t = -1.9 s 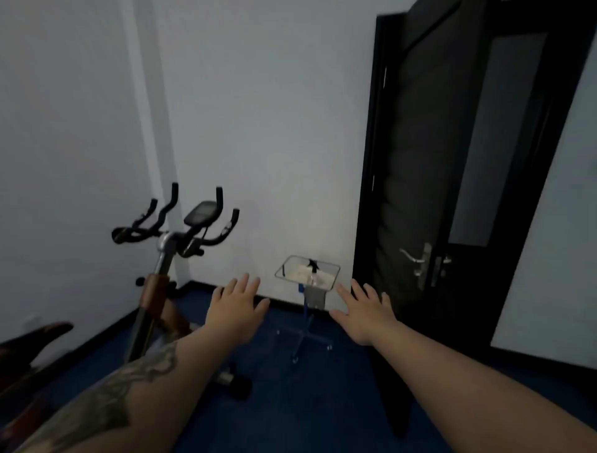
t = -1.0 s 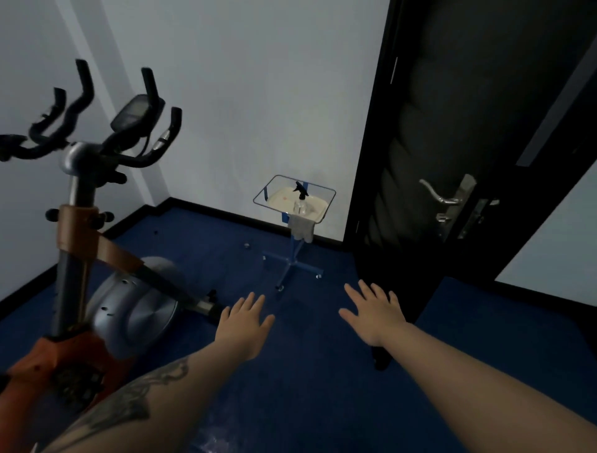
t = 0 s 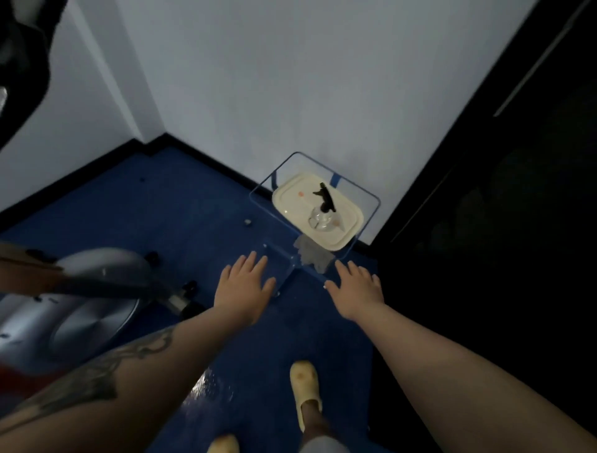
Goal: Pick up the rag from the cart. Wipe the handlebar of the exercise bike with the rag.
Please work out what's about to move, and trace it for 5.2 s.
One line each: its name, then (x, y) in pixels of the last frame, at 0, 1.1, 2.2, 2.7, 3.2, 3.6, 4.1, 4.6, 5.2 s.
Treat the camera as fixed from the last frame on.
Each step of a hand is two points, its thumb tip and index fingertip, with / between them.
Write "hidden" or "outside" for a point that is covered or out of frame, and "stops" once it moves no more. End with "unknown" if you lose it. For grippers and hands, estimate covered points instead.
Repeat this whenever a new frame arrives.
gray rag: (314, 254) (302, 240) outside outside hidden hidden outside outside outside
left hand: (273, 274)/(264, 251) (259, 286)/(243, 278) unknown
right hand: (327, 278)/(339, 257) (310, 242)/(314, 242) outside unknown

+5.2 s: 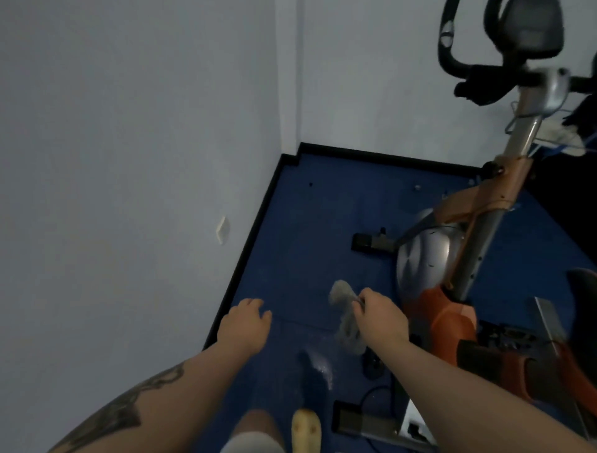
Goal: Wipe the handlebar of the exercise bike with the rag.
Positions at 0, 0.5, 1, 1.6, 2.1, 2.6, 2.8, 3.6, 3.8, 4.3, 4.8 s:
gray rag: (347, 315) (354, 235) (433, 189) (527, 76) (506, 61) (502, 69) (508, 71) (504, 52) (492, 66) (485, 52) (482, 69)
left hand: (269, 308)/(261, 298) (303, 212)/(301, 208) (391, 166)/(391, 165) (454, 79)/(460, 78) (488, 61)/(495, 60) (479, 65)/(491, 61) (479, 66)/(491, 63) (473, 63)/(487, 61) (468, 67)/(483, 62) (466, 68)/(481, 61) (466, 68)/(480, 65)
right hand: (355, 296)/(361, 306) (365, 223)/(367, 231) (444, 184)/(443, 194) (537, 68)/(532, 75) (496, 60)/(507, 59) (504, 64)/(509, 64) (509, 67)/(512, 73) (492, 59)/(496, 58) (479, 76)/(478, 77) (483, 51)/(482, 51) (478, 69)/(476, 69)

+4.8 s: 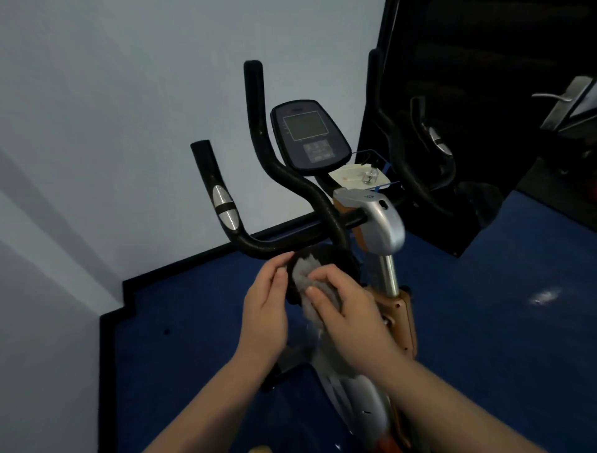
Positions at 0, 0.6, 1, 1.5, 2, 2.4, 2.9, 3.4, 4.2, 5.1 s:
gray rag: (311, 285) (316, 244) (326, 243) (332, 248) (314, 199) (322, 200) (335, 221) (310, 185) (268, 151) (265, 83)
left hand: (282, 269)/(298, 255) (296, 248)/(316, 250) (293, 249)/(315, 248) (292, 249)/(313, 248) (285, 192)/(300, 179) (298, 194)/(314, 176) (284, 179)/(299, 164) (272, 175)/(281, 153) (236, 75)/(250, 47) (233, 83)/(243, 61)
right hand: (305, 287)/(302, 287) (316, 267)/(313, 256) (329, 230)/(326, 232) (340, 252)/(334, 243) (314, 207)/(314, 198) (318, 209)/(320, 203) (334, 229)/(335, 222) (308, 186)/(307, 178) (267, 149)/(268, 144) (264, 90)/(259, 78)

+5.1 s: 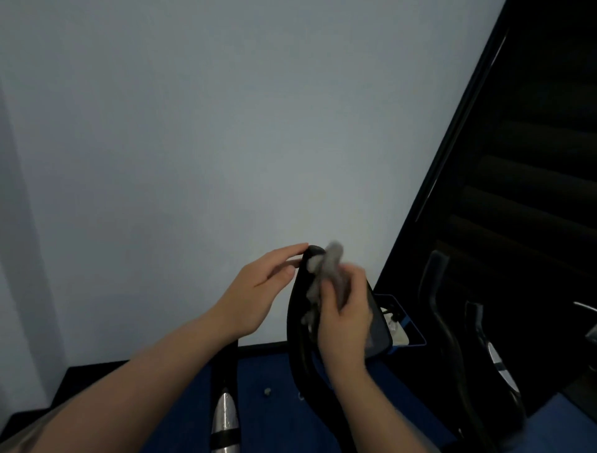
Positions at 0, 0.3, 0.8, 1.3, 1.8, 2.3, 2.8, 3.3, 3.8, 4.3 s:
gray rag: (326, 278) (320, 276) (300, 300) (304, 277) (309, 256) (292, 290) (316, 390) (363, 448) outside outside
left hand: (289, 265)/(307, 245) (289, 266)/(306, 244) (280, 262)/(301, 252) (279, 257)/(300, 252) (276, 253)/(298, 253) (280, 256)/(299, 253) (303, 325)/(321, 303) (339, 394)/(360, 379) outside/(376, 425) outside/(373, 424)
right hand: (321, 281)/(322, 275) (312, 271)/(320, 270) (298, 311)/(295, 295) (300, 274)/(300, 254) (295, 260)/(300, 253) (287, 309)/(284, 294) (312, 407)/(302, 393) outside/(343, 437) outside outside/(376, 444)

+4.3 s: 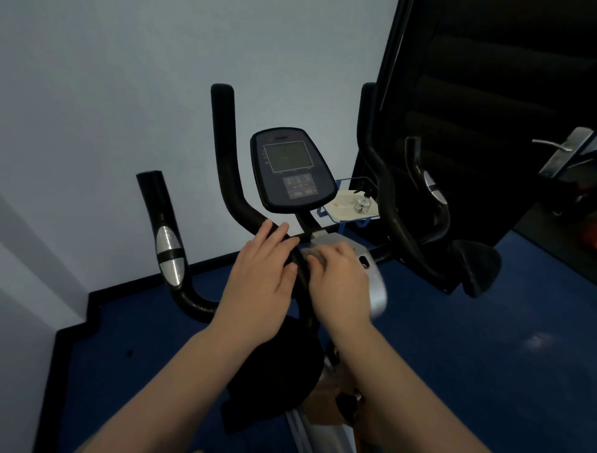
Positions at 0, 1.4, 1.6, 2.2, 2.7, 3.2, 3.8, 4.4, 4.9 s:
gray rag: (315, 257) (160, 268) (185, 289) (210, 291) (239, 295) (263, 287) (177, 274) (160, 218) (142, 201)
left hand: (292, 258)/(299, 231) (136, 200)/(162, 172) (137, 199)/(157, 172) (151, 200)/(171, 178) (149, 205)/(168, 183) (141, 204)/(163, 184) (148, 201)/(166, 184) (129, 177)/(152, 163) (111, 175)/(145, 167)
right hand: (315, 253)/(308, 249) (157, 272)/(171, 249) (175, 317)/(188, 278) (207, 318)/(213, 283) (230, 302)/(264, 293) (251, 291)/(286, 288) (157, 278)/(182, 248) (144, 215)/(169, 208) (148, 196)/(143, 184)

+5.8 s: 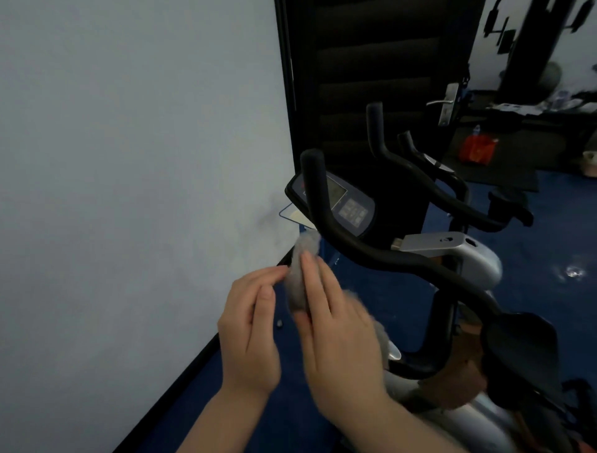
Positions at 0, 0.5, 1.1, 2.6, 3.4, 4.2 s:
gray rag: (302, 276) (309, 287) (284, 273) (424, 327) (433, 314) (427, 322)
left hand: (263, 282)/(289, 265) (261, 286)/(287, 267) (254, 289)/(279, 278) (357, 314)/(368, 313) (353, 318)/(366, 321) (355, 313)/(368, 316)
right hand: (294, 306)/(300, 254) (314, 279)/(314, 272) (283, 271)/(280, 269) (427, 329)/(444, 326) (430, 312)/(441, 315) (424, 322)/(454, 300)

